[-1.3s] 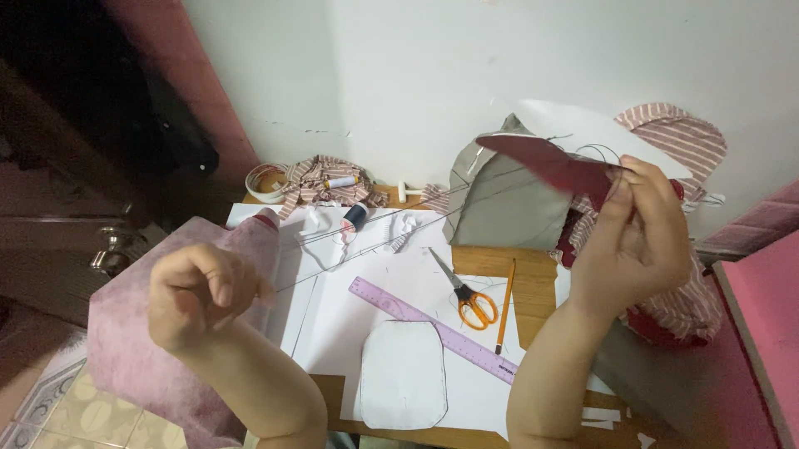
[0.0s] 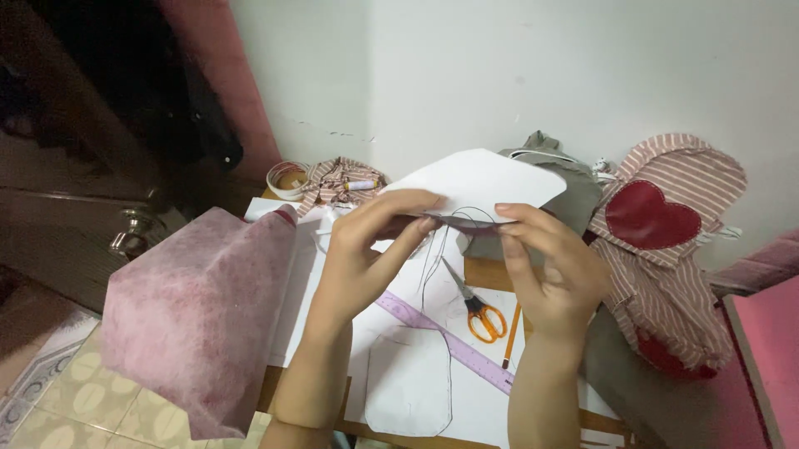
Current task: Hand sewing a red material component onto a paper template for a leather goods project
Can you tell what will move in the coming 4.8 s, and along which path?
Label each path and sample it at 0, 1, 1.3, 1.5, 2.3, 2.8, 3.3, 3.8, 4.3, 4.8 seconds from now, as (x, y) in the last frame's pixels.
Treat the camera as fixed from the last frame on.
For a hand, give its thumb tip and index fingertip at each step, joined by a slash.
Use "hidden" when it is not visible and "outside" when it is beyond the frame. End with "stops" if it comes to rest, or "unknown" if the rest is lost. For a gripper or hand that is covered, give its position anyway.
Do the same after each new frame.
red leather piece stitched to white paper template: (472, 196) (454, 150) (459, 159) (462, 156) (454, 147) (436, 142) (429, 248) (459, 224) stops
sewing needle with dark thread: hidden (490, 264) (503, 251) (502, 246) (534, 219) (472, 235) (465, 247) (521, 220) stops
left hand: (431, 224)/(437, 199) (440, 229)/(455, 237) (440, 233)/(458, 235) (442, 234)/(465, 231) (438, 224)/(454, 219) (430, 216)/(445, 205) (442, 229)/(441, 200) (428, 207)/(425, 187) stops
right hand: (507, 231)/(505, 235) (490, 286)/(473, 290) (502, 267)/(494, 273) (503, 257)/(492, 261) (532, 225)/(524, 222) (489, 239)/(484, 234) (479, 250)/(471, 246) (535, 224)/(539, 216) stops

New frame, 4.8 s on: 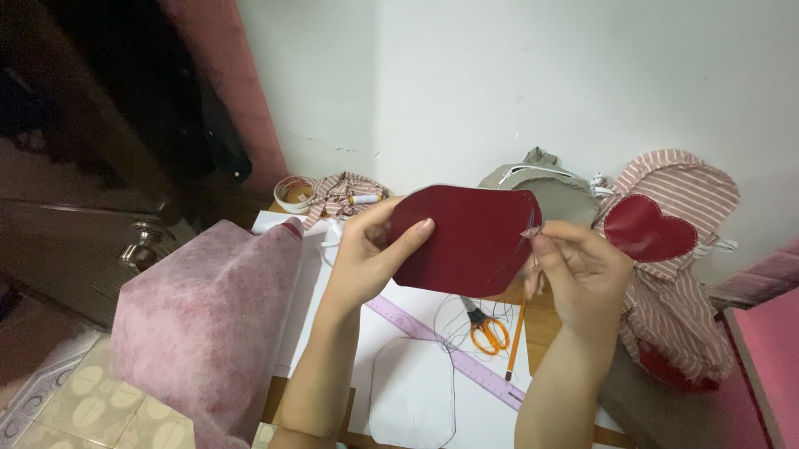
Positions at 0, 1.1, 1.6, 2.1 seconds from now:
red leather piece stitched to white paper template: (463, 238) (446, 230) (450, 244) (463, 252)
sewing needle with dark thread: (527, 233) (476, 238) (483, 245) (514, 244)
left hand: (433, 225)/(432, 203) (435, 233)/(445, 198) (456, 241)/(461, 227) (463, 242)/(472, 235)
right hand: (537, 241)/(535, 228) (489, 247)/(484, 242) (492, 252)/(488, 246) (521, 252)/(514, 247)

